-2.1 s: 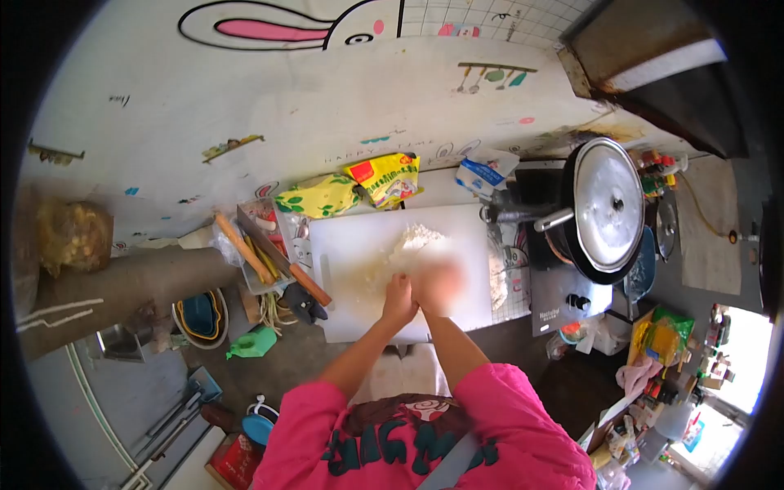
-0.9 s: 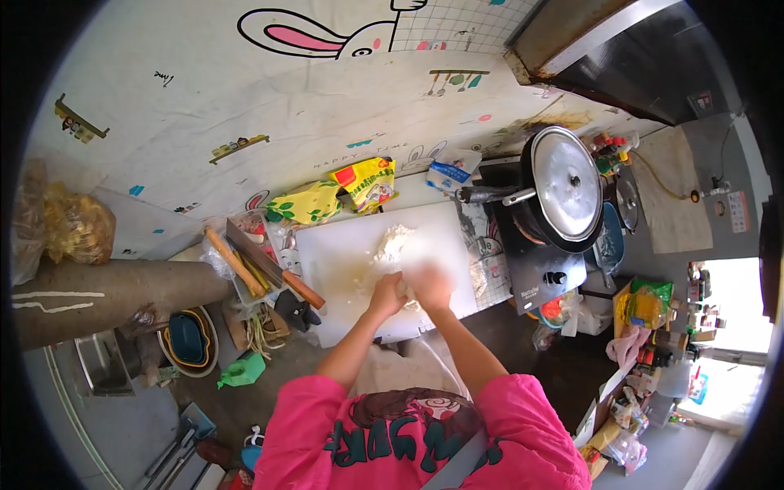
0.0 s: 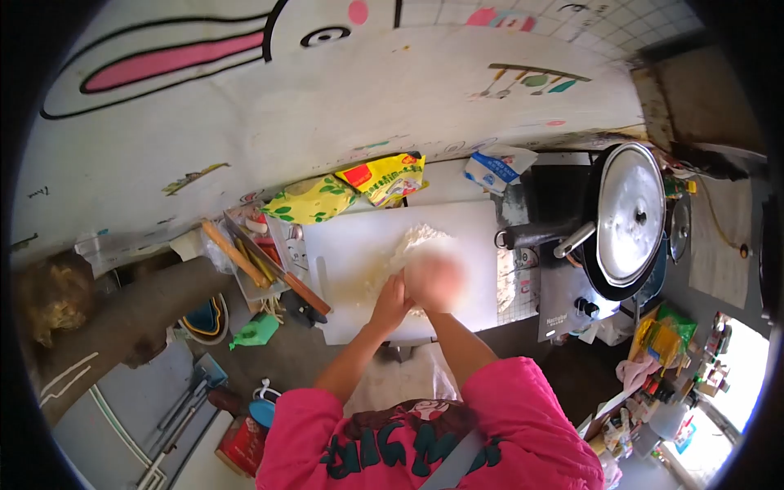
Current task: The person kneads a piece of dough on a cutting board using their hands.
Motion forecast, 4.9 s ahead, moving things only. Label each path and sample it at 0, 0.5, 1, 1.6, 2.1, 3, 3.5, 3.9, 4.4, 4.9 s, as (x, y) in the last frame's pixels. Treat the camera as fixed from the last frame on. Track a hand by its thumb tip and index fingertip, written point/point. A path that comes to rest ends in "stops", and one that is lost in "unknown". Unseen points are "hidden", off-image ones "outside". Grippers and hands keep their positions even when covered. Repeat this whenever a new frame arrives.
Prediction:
pale piece of dough: (426, 284) (427, 286) (426, 317) (430, 288) (422, 281) (426, 305) (429, 303) (425, 287) (421, 288) (425, 316)
left hand: (418, 297)/(408, 267) (422, 297)/(414, 279) (410, 314)/(406, 306) (415, 304)/(403, 278) (408, 307)/(400, 274) (423, 321)/(411, 308) (422, 312)/(411, 299) (426, 308)/(408, 292) (427, 309)/(406, 287) (417, 316)/(407, 291)
right hand: (419, 263)/(429, 259) (435, 264)/(428, 268) (403, 319)/(416, 311) (412, 274)/(415, 267) (424, 257)/(420, 258) (428, 313)/(447, 294) (410, 291)/(427, 281) (423, 269)/(429, 268) (422, 264)/(427, 264) (407, 323)/(422, 309)

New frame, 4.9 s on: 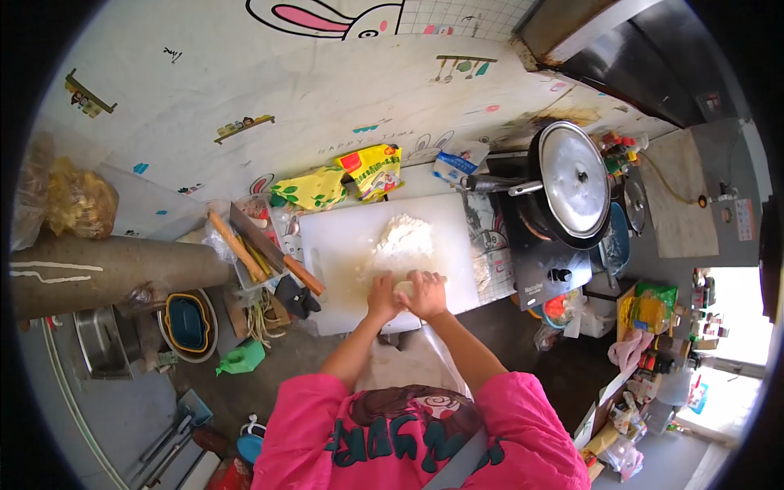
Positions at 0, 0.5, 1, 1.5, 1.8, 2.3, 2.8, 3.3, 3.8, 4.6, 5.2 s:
pale piece of dough: (413, 289) (413, 277) (407, 270) (413, 281) (417, 292) (415, 280) (404, 272) (418, 269) (416, 294) (408, 278) (404, 265)
left hand: (405, 296)/(393, 273) (406, 298)/(391, 274) (407, 296)/(387, 272) (413, 293)/(404, 276) (406, 304)/(396, 291) (402, 294)/(390, 280) (400, 294)/(385, 282) (409, 279)/(387, 261) (413, 294)/(397, 284) (398, 292)/(389, 277) (401, 288)/(387, 273)
right hand: (397, 292)/(409, 278) (393, 271)/(400, 260) (397, 253)/(402, 253) (401, 269)/(413, 277) (398, 301)/(408, 287) (393, 275)/(399, 268) (394, 252)/(400, 248) (432, 272)/(445, 252) (430, 284)/(439, 276) (389, 262)/(401, 253) (399, 249)/(406, 238)

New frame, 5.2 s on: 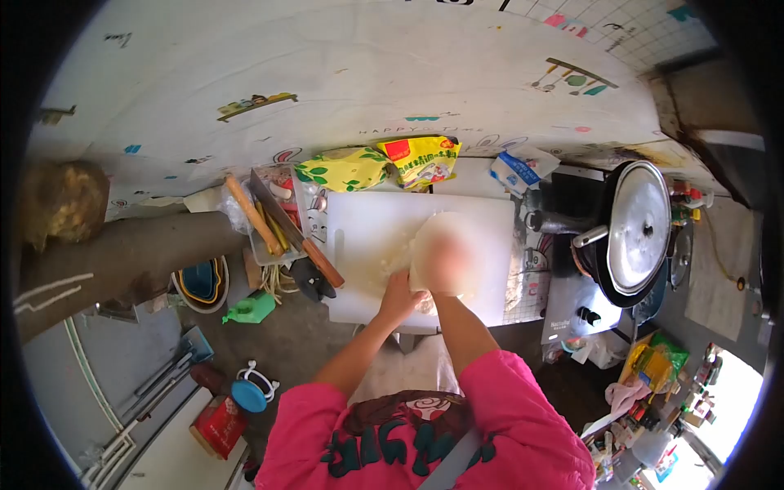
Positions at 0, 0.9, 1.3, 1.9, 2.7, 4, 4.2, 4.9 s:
pale piece of dough: (435, 267) (431, 296) (434, 279) (422, 278) (434, 296) (419, 285) (429, 296) (432, 280)
left hand: (425, 294)/(414, 273) (412, 300)/(411, 280) (419, 291)/(406, 269) (415, 288)/(405, 271) (416, 304)/(409, 293) (408, 293)/(408, 282) (422, 313)/(419, 302) (414, 294)/(402, 280)
right hand: (433, 246)/(444, 236) (403, 292)/(413, 284) (405, 263)/(411, 259) (405, 259)/(409, 255) (404, 296)/(413, 293) (408, 270)/(409, 259) (414, 291)/(415, 280) (408, 275)/(416, 271)

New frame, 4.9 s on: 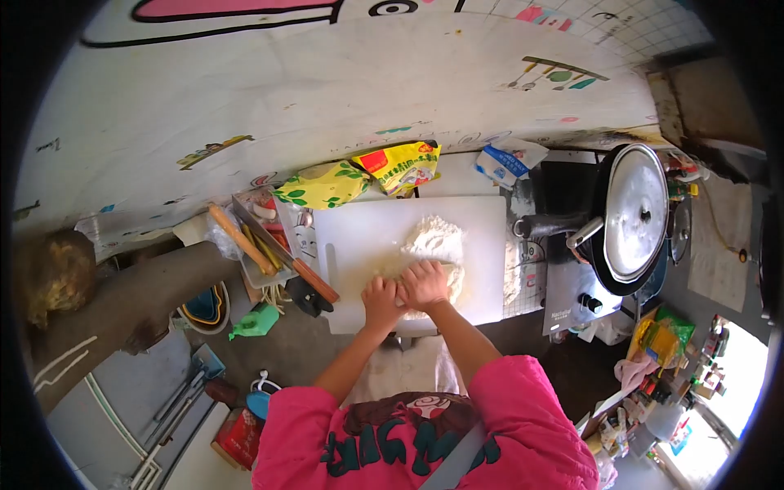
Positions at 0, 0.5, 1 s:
right hand: (401, 283)/(409, 279) (399, 270)/(405, 268) (439, 280)/(459, 264)

